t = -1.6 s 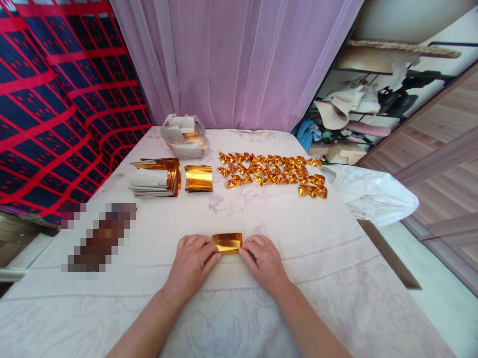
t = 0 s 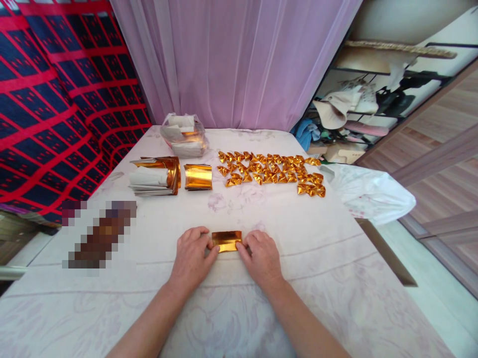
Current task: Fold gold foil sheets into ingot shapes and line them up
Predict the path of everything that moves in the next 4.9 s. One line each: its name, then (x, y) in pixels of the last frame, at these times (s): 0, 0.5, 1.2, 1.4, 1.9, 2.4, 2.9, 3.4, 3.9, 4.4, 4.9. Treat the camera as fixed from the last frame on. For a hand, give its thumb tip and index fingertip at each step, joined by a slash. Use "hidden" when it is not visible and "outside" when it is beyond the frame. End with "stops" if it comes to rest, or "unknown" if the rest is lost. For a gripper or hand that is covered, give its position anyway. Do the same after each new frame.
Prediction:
left hand: (215, 246)/(211, 251) (215, 246)/(212, 251) (215, 245)/(212, 251) (214, 245)/(211, 251) (214, 247)/(211, 253) (213, 248)/(211, 253) (213, 249)/(226, 250) (212, 250)/(222, 251) (214, 252)/(222, 252) (220, 249)/(218, 253) (214, 251)/(214, 252)
right hand: (240, 242)/(244, 249) (240, 242)/(245, 249) (241, 242)/(244, 250) (241, 243)/(244, 249) (240, 243)/(244, 250) (240, 243)/(244, 247) (239, 245)/(234, 246) (229, 249)/(234, 246) (243, 246)/(236, 245) (243, 246)/(236, 244) (236, 253)/(229, 241)

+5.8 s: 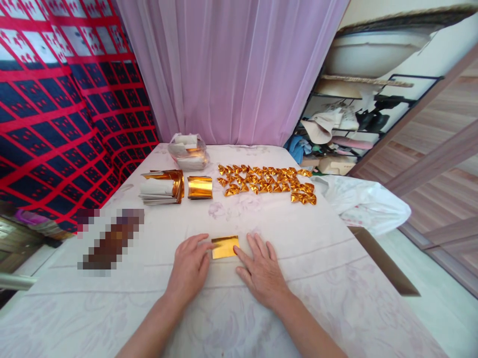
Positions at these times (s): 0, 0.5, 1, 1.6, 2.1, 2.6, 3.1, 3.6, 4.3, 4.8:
left hand: (206, 254)/(216, 248) (225, 272)/(228, 257) (222, 270)/(227, 257) (220, 271)/(221, 260) (224, 274)/(225, 258) (222, 266)/(225, 258) (212, 253)/(213, 240) (211, 251)/(216, 251) (224, 261)/(229, 253) (230, 272)/(231, 253)
right hand: (238, 267)/(234, 248) (239, 264)/(237, 245) (232, 277)/(230, 254) (225, 274)/(225, 252) (235, 274)/(236, 248) (241, 258)/(238, 251) (240, 252)/(239, 244) (247, 253)/(239, 249) (242, 242)/(238, 238) (241, 257)/(237, 249)

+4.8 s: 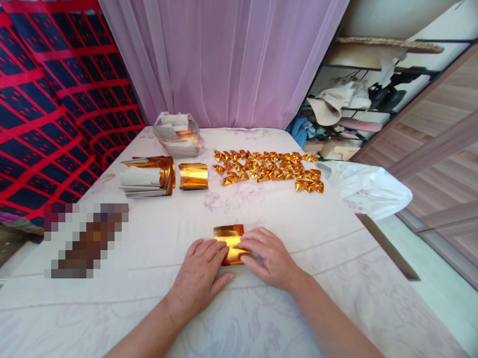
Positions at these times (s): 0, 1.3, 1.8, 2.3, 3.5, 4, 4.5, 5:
left hand: (230, 272)/(230, 250) (231, 267)/(236, 253) (237, 277)/(238, 256) (221, 251)/(223, 240) (217, 245)/(217, 250) stops
right hand: (242, 256)/(237, 247) (243, 242)/(241, 245) stops

